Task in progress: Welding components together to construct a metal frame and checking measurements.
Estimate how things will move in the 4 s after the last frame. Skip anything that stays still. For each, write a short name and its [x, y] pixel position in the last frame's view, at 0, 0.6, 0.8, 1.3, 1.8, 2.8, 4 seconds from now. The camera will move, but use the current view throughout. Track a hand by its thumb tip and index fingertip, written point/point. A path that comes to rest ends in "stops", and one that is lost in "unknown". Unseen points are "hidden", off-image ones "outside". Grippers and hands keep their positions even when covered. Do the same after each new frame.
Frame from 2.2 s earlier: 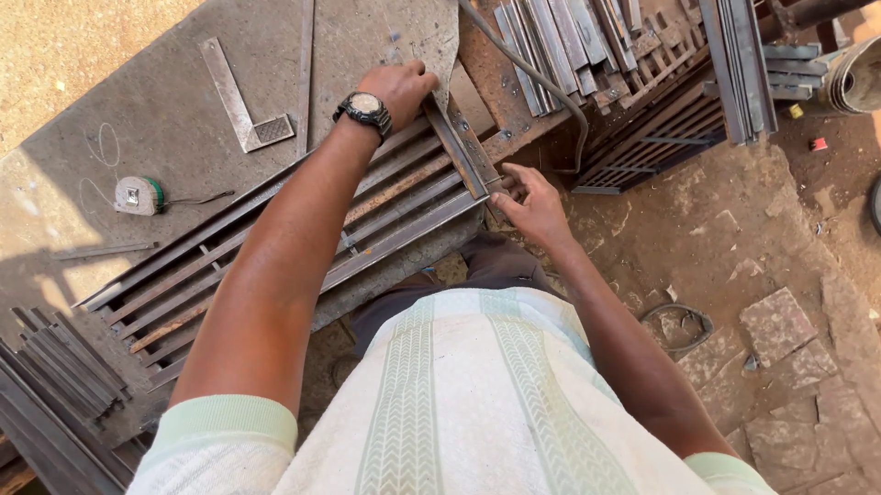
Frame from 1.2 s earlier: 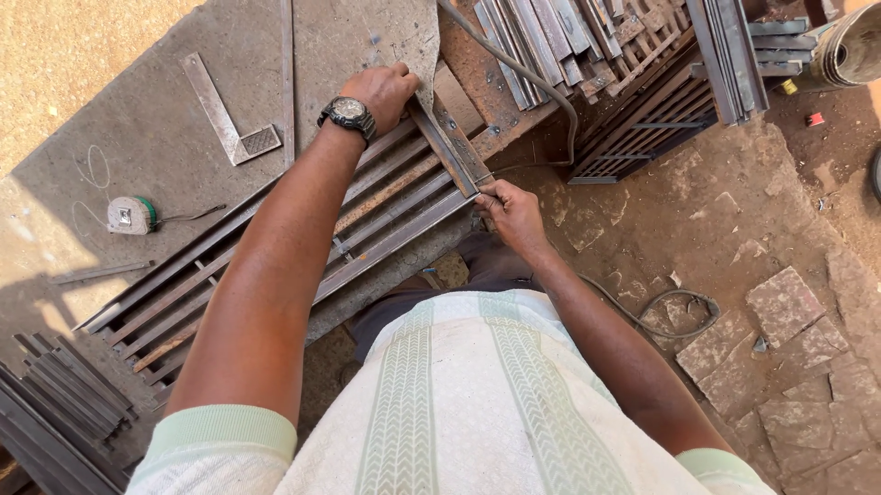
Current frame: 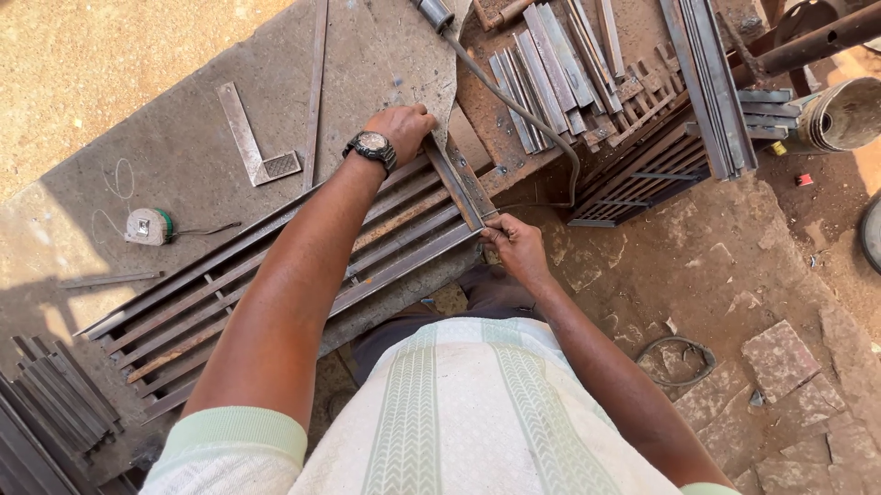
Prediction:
welding electrode holder: [434, 11] [434, 11] [434, 11] [434, 11] [434, 11] [434, 11] [652, 102]
short rusty angle iron piece: [458, 180] [460, 179] [461, 180] [458, 181] [457, 184] [442, 150] [442, 150]
left hand: [414, 132]/[430, 127] [417, 142]/[433, 128] [416, 145]/[432, 128] [409, 140]/[426, 128] [411, 143]/[424, 131] [442, 150]/[382, 107] [441, 153]/[378, 113]
right hand: [486, 230]/[482, 227] [485, 231]/[482, 227] [485, 233]/[483, 223] [483, 235]/[478, 223] [484, 236]/[478, 225] [459, 51]/[472, 29] [642, 130]/[644, 107]

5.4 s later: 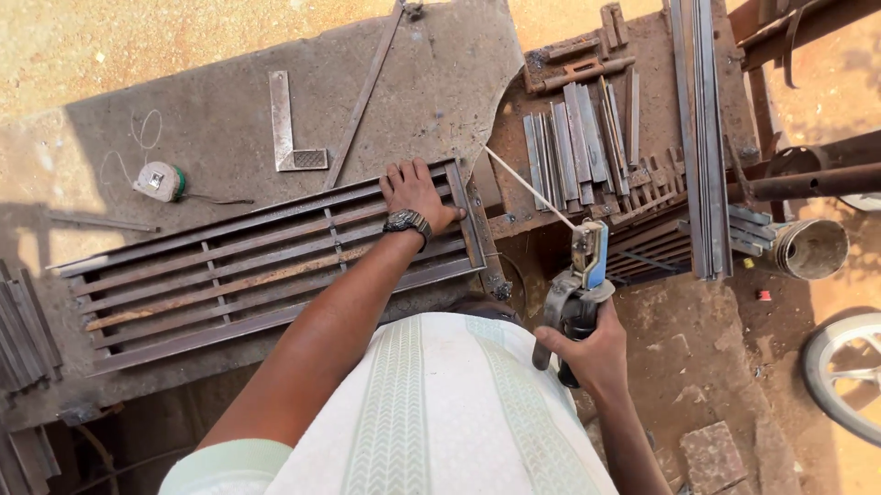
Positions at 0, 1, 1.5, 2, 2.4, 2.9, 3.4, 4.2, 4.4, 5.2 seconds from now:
welding electrode holder: [580, 293] [530, 271] [528, 270] [534, 270] [536, 265] [544, 272] [550, 362] [499, 393] stops
left hand: [463, 214]/[413, 160] [463, 214]/[418, 160] [465, 209]/[419, 164] [465, 198]/[423, 164] [468, 219]/[425, 162] [467, 217]/[424, 161] [477, 188]/[425, 128] [484, 183]/[439, 123] stops
right hand: [539, 326]/[572, 289] [495, 321]/[543, 267] [498, 320]/[541, 269] [506, 324]/[551, 272] [506, 319]/[553, 269] [507, 320]/[553, 280] [498, 379]/[552, 355] [444, 401]/[494, 387] [440, 399]/[492, 385] [439, 395]/[487, 382]

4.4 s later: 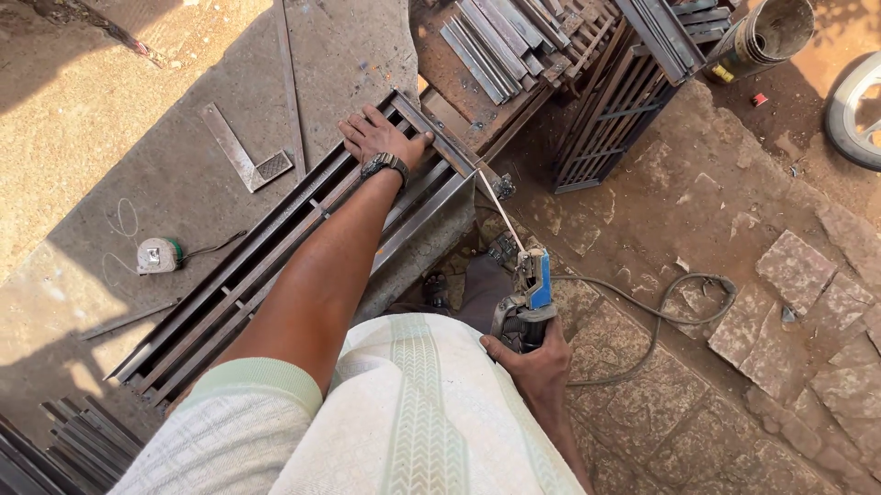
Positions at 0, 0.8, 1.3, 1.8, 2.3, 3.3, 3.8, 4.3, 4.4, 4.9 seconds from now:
welding electrode holder: [529, 305] [524, 305] [525, 303] [525, 301] [530, 292] [619, 259] [605, 276] [428, 437] [412, 447] [369, 489]
short gray angle iron piece: hidden hidden hidden hidden hidden hidden [349, 173] [272, 419] [249, 414] [238, 385]
left hand: [430, 137]/[363, 106] [433, 138]/[365, 103] [435, 137]/[367, 101] [434, 134]/[367, 98] [432, 127]/[364, 93] [425, 65]/[420, 73] [346, 180]/[344, 169] [272, 418]/[267, 415] [253, 416]/[249, 415] [246, 389]/[242, 391]
right hand: [483, 342]/[531, 309] [479, 337]/[522, 307] [480, 336]/[525, 308] [480, 333]/[525, 305] [484, 324]/[529, 295] [574, 279]/[607, 260] [562, 306]/[591, 274] [415, 472]/[428, 425] [402, 483]/[414, 435] outside/[372, 473]

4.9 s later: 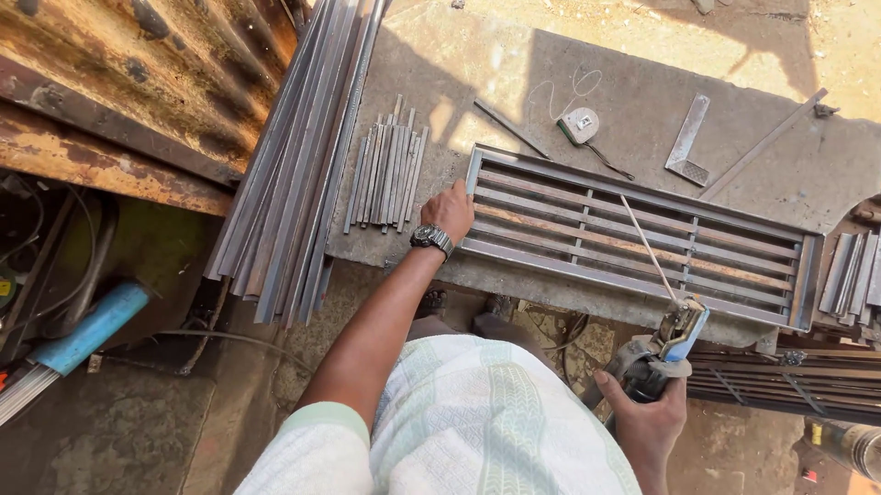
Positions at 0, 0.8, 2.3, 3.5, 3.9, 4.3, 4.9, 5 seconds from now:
welding electrode holder: [659, 360] [648, 370] [643, 373] [587, 274] [589, 266] [579, 263] [568, 258] [568, 257]
short gray angle iron piece: [468, 190] [463, 199] [463, 199] [462, 193] [465, 187] [466, 188] [475, 207] [475, 207]
left hand: [470, 198]/[460, 196] [475, 178]/[463, 171] [459, 244]/[449, 240] [479, 193]/[460, 175] [479, 181]/[467, 161] [479, 181]/[467, 164] [471, 253]/[459, 256] [470, 255]/[459, 257]
right hand: [598, 371]/[647, 354] [590, 384]/[636, 364] [584, 387]/[632, 364] [546, 316]/[585, 289] [546, 308]/[587, 278] [539, 303]/[579, 274] [530, 298]/[570, 263] [529, 298]/[569, 263]

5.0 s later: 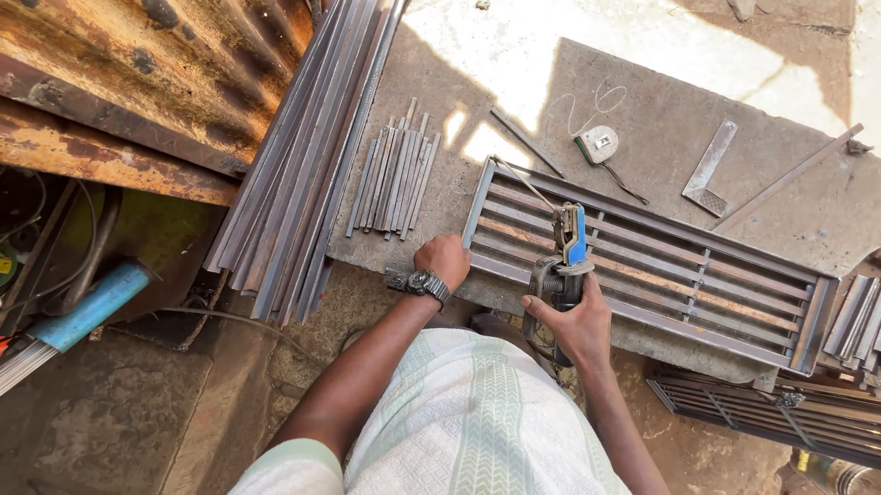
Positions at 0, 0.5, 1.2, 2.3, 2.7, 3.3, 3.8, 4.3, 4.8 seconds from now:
welding electrode holder: [564, 265] [562, 263] [560, 265] [562, 259] [564, 260] [564, 262] [586, 275] [635, 289] [675, 265]
right hand: [522, 302]/[565, 271] [523, 301]/[562, 274] [519, 304]/[558, 274] [522, 296]/[562, 270] [521, 298]/[561, 267] [522, 297]/[561, 267] [542, 304]/[583, 277] [597, 326]/[629, 291] [647, 293]/[659, 269]

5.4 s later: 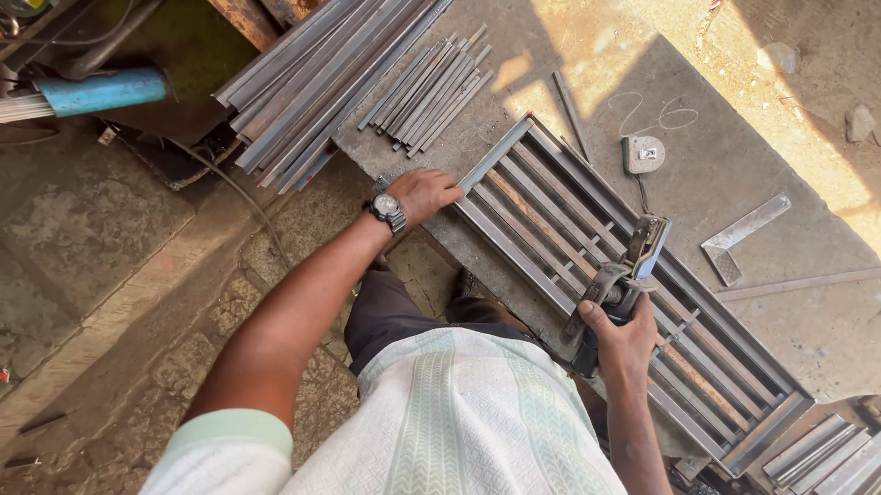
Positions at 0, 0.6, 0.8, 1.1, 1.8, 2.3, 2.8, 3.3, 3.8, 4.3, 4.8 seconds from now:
welding electrode holder: [624, 282] [618, 280] [618, 284] [618, 288] [541, 288] [527, 287] [525, 285] [522, 285] [523, 286] [574, 263] [520, 290]
short gray angle iron piece: [494, 155] [497, 150] [499, 145] [493, 143] [496, 136] [504, 133] stops
left hand: [447, 189]/[459, 186] [445, 185]/[449, 187] [447, 183]/[450, 184] [444, 180]/[447, 183] [482, 141]/[482, 134] [478, 138]/[480, 138] [482, 136]/[482, 126] [484, 142]/[490, 99] [485, 128]/[496, 90] [485, 138]/[490, 88] [475, 149]/[481, 90]
right hand: [582, 302]/[613, 288] [576, 304]/[609, 288] [571, 309]/[606, 289] [570, 318]/[613, 294] [512, 336]/[559, 277] [500, 335]/[548, 263] [498, 333]/[550, 267] [497, 334]/[547, 264] [496, 331]/[547, 262] [551, 294]/[563, 264] [496, 334]/[537, 270]

